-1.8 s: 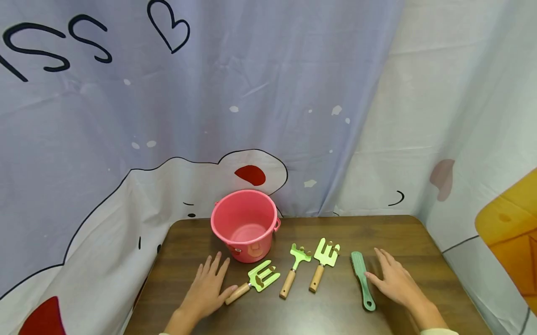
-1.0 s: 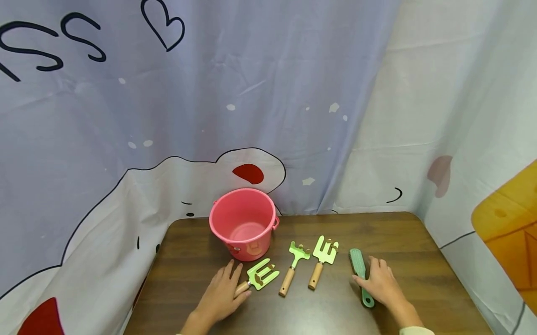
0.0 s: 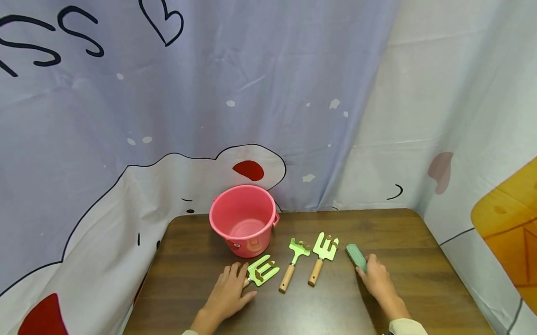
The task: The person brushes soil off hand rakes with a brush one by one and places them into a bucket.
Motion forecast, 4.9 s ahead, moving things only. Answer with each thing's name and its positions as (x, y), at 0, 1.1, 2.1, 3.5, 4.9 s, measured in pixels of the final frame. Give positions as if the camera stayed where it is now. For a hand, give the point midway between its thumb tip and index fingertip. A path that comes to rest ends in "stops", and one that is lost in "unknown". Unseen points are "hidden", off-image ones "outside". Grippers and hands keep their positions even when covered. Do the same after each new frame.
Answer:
left hand: (252, 275) (275, 270) (254, 275) (248, 278) (248, 270)

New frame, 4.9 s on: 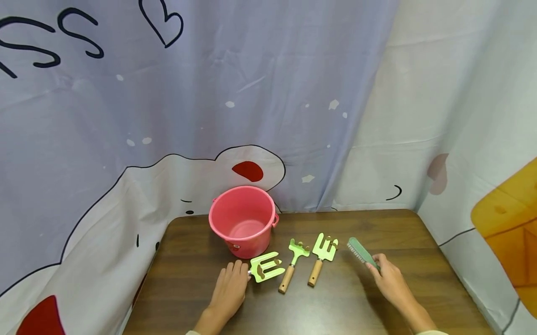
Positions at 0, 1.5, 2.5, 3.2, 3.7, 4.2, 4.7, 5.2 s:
green hand fork with wooden handle: (254, 271) (277, 248) (291, 237) (295, 234) (296, 235) stops
green scrub brush: (370, 262) (358, 252) (341, 244) (328, 242) (323, 247) stops
left hand: (247, 271) (270, 248) (284, 236) (285, 235) stops
right hand: (368, 260) (354, 250) (338, 241) (326, 239) (321, 243) stops

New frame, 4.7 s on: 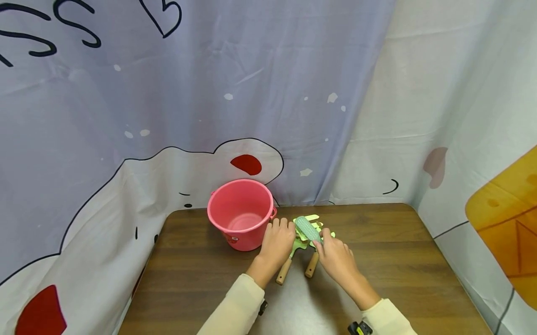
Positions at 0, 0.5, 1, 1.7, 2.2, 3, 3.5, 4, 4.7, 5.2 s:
green scrub brush: (319, 240) (319, 241) (319, 241) (325, 237) (330, 237) (339, 235) (321, 241) (313, 245) (317, 241) (327, 236)
right hand: (316, 238) (316, 239) (317, 238) (324, 235) (329, 234) (337, 232) (319, 238) (311, 242) (314, 238) (325, 235)

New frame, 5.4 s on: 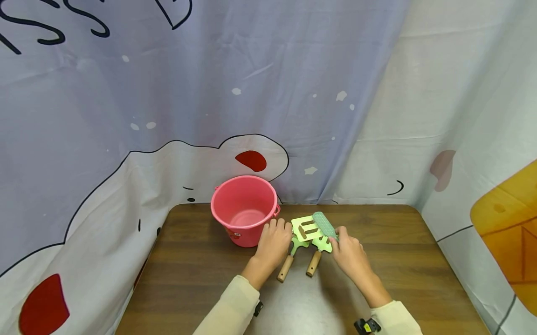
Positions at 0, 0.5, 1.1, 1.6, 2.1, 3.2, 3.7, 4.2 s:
green scrub brush: (333, 236) (346, 235) (330, 238) (319, 242) (320, 244) (322, 241) (325, 239) (336, 237)
right hand: (332, 234) (344, 233) (328, 236) (317, 241) (319, 243) (321, 239) (324, 237) (334, 236)

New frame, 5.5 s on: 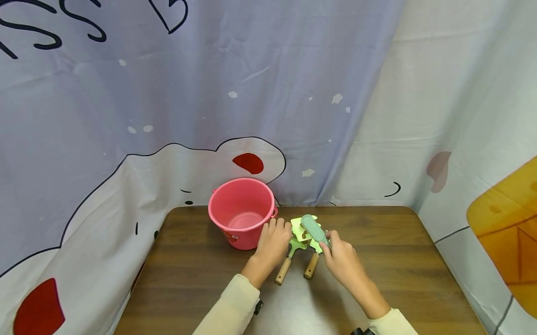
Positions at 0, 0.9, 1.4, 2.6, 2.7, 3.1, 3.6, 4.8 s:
green scrub brush: (324, 240) (317, 244) (322, 242) (334, 238) (337, 237) (342, 237) (331, 238) (326, 242)
right hand: (322, 238) (316, 244) (320, 241) (332, 236) (335, 235) (340, 234) (329, 236) (325, 241)

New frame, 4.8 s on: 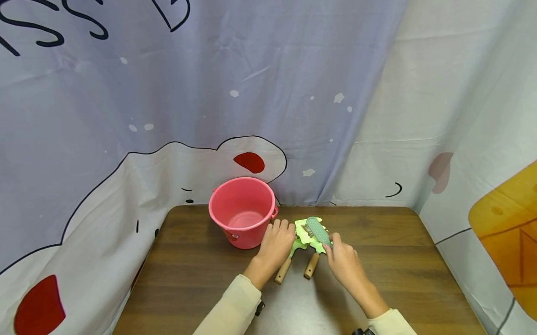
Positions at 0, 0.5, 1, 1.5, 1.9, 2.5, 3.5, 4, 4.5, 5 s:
green scrub brush: (326, 242) (337, 240) (347, 237) (342, 235) (329, 237) (322, 243) (331, 240) (343, 238) stops
right hand: (325, 241) (336, 239) (346, 235) (340, 233) (327, 235) (321, 240) (330, 239) (341, 237) stops

